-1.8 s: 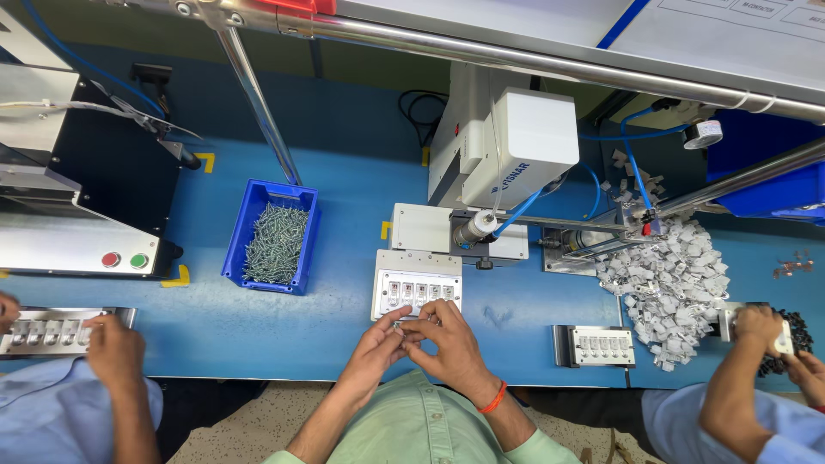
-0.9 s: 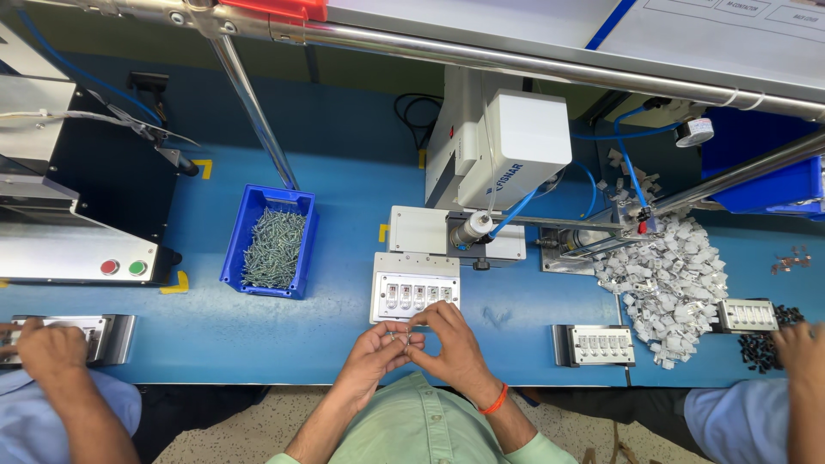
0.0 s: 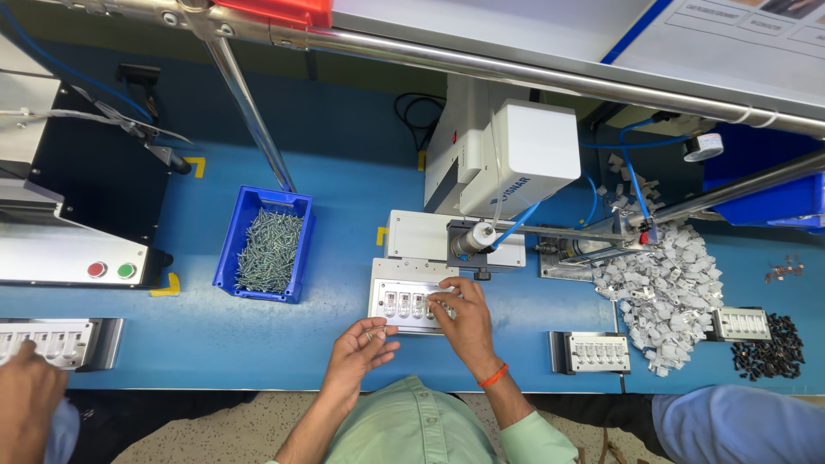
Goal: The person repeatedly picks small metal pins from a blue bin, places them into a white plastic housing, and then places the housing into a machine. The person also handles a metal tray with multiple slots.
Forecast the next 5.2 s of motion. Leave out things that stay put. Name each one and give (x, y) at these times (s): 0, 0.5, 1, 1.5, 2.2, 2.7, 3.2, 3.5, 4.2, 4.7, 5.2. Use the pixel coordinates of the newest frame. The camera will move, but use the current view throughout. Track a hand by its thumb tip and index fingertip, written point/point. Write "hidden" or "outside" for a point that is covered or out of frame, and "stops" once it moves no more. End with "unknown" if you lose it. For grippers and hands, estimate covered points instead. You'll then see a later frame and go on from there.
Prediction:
five-slot metal tray: (415, 303) (415, 303) (415, 303) (415, 303) (415, 303) (415, 303) (411, 305) (298, 272) (40, 348) stops
five-slot metal tray: (44, 344) (44, 344) (44, 344) (44, 344) (44, 344) (44, 344) (44, 344) (44, 344) (44, 344) (397, 350) (582, 310)
left hand: (381, 333)/(386, 324) (392, 334)/(395, 319) (396, 329)/(397, 309) (372, 333)/(381, 323) (361, 327)/(362, 301) (314, 359)/(321, 347) (266, 411)/(282, 408) (245, 432)/(262, 432) (260, 285)/(260, 274) (268, 266)/(264, 261) (263, 273)/(258, 267)
right hand: (430, 306)/(432, 298) (412, 326)/(409, 312) (410, 326)/(407, 316) (405, 305)/(406, 300) (401, 305)/(402, 297) (391, 300)/(394, 295) (415, 329)/(407, 279) (304, 299)/(301, 250) (298, 360)/(301, 353) (407, 365)/(398, 340) (574, 318)/(569, 306)

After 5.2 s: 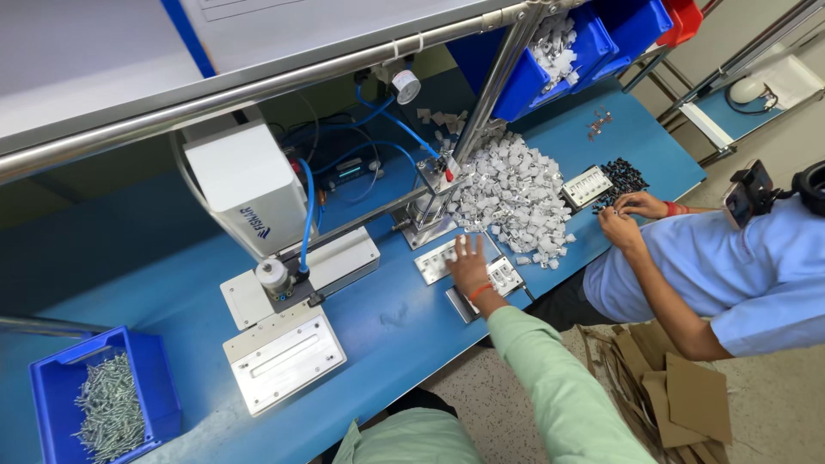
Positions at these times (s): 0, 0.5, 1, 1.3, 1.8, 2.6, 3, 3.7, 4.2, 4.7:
five-slot metal tray: (496, 281) (484, 289) (307, 360) (283, 364) (288, 363) (298, 354) stops
left hand: (112, 439)/(102, 437) outside outside outside outside outside outside outside (140, 432)/(137, 429) (134, 392)/(123, 391)
right hand: (452, 265)/(446, 257) (495, 294)/(469, 273) (327, 380)/(298, 338) (297, 387)/(260, 346) (303, 393)/(266, 345) (333, 356)/(309, 314) (337, 324)/(328, 288) (347, 236)/(343, 217) (373, 397)/(365, 342) (369, 401)/(362, 343)

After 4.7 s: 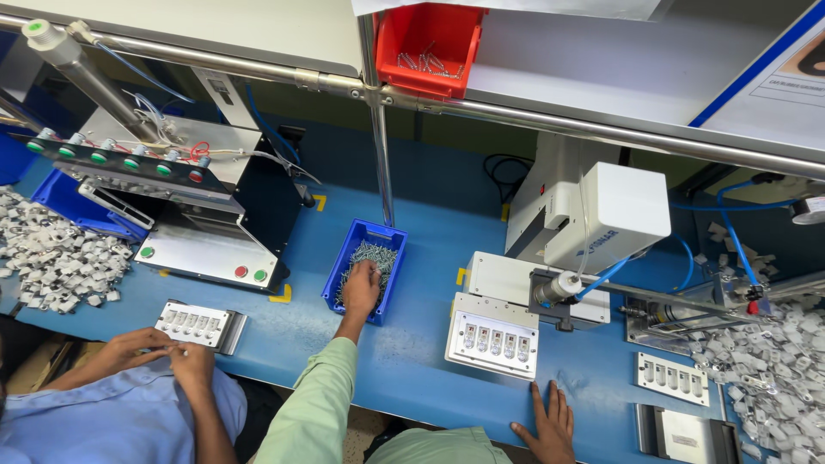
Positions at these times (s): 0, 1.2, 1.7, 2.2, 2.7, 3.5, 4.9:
bunch of small metal pins: hidden (356, 258) (409, 316) (467, 364) stops
left hand: (376, 270)/(372, 264) (365, 256)/(368, 247) (416, 320)/(427, 315) (469, 372)/(469, 364) (472, 377)/(476, 368) (459, 364)/(475, 359) (464, 364)/(467, 362)
right hand: (504, 418)/(530, 371) (504, 418)/(531, 374) (495, 426)/(500, 411) (464, 375)/(473, 358) (479, 370)/(474, 363) (511, 349)/(497, 344) (473, 369)/(469, 359)

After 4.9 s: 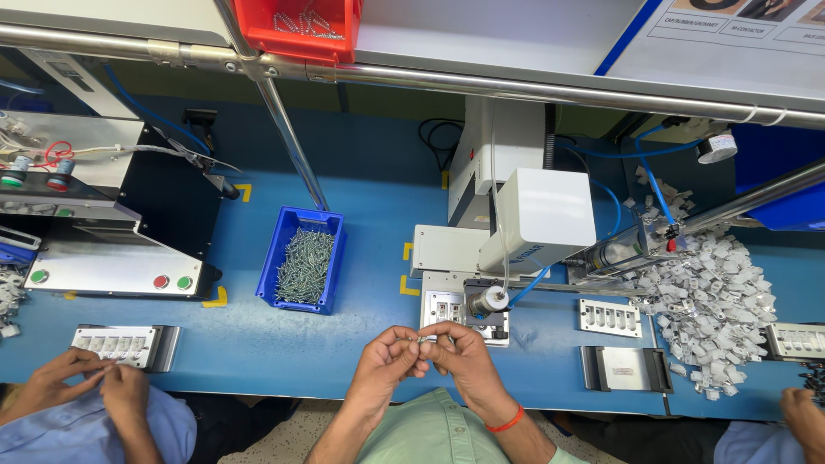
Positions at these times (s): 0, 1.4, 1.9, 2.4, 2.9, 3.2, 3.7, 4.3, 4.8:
bunch of small metal pins: (423, 342) (413, 344) (450, 349) (418, 335) (390, 348) (379, 366) (384, 355) (393, 362) (405, 358)
left hand: (415, 343)/(419, 340) (412, 341)/(426, 345) (313, 248)/(296, 239) (403, 316)/(431, 305) (383, 327)/(394, 333) (381, 355)/(388, 353) (393, 355)/(400, 352) (402, 365)/(401, 365) (409, 362)/(416, 359)
right hand: (425, 346)/(421, 336) (420, 353)/(422, 341) (456, 329)/(449, 333) (420, 335)/(417, 336) (466, 327)/(470, 321) (543, 312)/(549, 308) (510, 314)/(511, 308) (469, 310)/(469, 303) (471, 308)/(472, 303)

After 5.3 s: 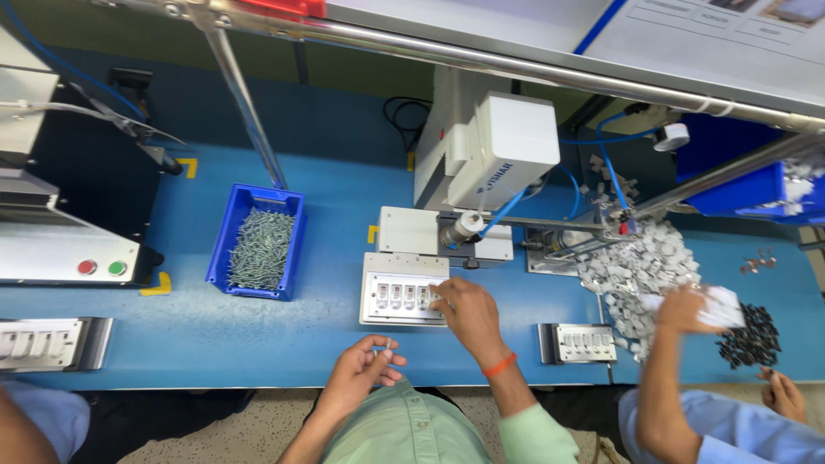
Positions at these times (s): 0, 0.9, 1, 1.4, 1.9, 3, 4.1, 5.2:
bunch of small metal pins: (385, 345) (386, 343) (381, 342) (371, 343) (393, 339) (373, 340) (375, 324) hidden
left hand: (389, 351)/(397, 346) (398, 346)/(408, 342) (390, 343)/(399, 339) (383, 343)/(391, 344) (396, 340)/(404, 346) (377, 343)/(381, 333) (373, 323)/(379, 316) (375, 330)/(382, 319)
right hand: (431, 302)/(429, 293) (438, 302)/(437, 296) (438, 297)/(439, 291) (419, 301)/(420, 294) (408, 339)/(404, 332) (414, 295)/(414, 290) (408, 312)/(408, 304) (394, 307)/(395, 298)

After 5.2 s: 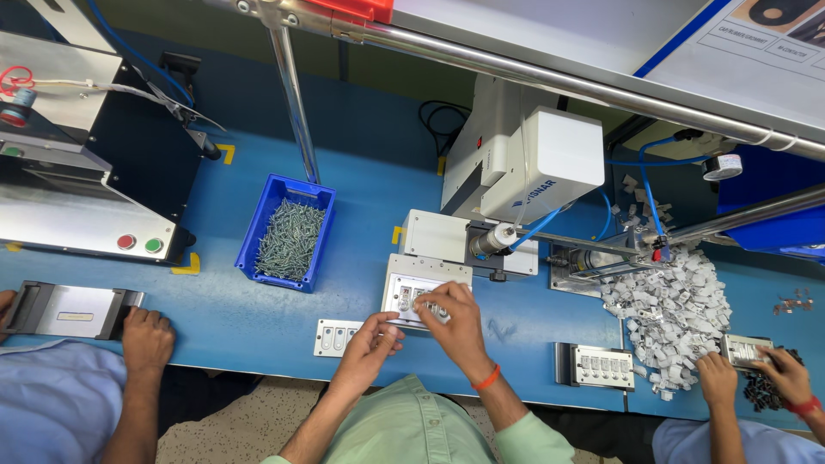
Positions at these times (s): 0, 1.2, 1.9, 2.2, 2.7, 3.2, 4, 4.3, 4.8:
five-slot metal tray: (349, 339) (349, 339) (349, 339) (353, 342) (403, 345) (577, 327) stops
five-slot metal tray: (428, 303) (350, 309) (287, 258) (287, 252) (68, 318) stops
five-slot metal tray: (603, 367) (603, 367) (603, 367) (603, 367) (603, 367) (611, 374) (448, 316) (432, 307) (427, 307)
left hand: (392, 332)/(399, 321) (366, 326)/(363, 303) (285, 261)/(289, 252) (275, 262)/(293, 258) (340, 341)/(331, 332) (332, 336)/(321, 329) (390, 355)/(377, 314) (394, 366)/(396, 319) (398, 362)/(396, 319)
right hand: (415, 311)/(417, 303) (363, 333)/(362, 279) (392, 376)/(378, 375) (384, 373)/(372, 342) (427, 360)/(415, 337) (595, 387)/(598, 345) (441, 341)/(439, 292) (426, 334)/(422, 283) (513, 274)/(511, 263)

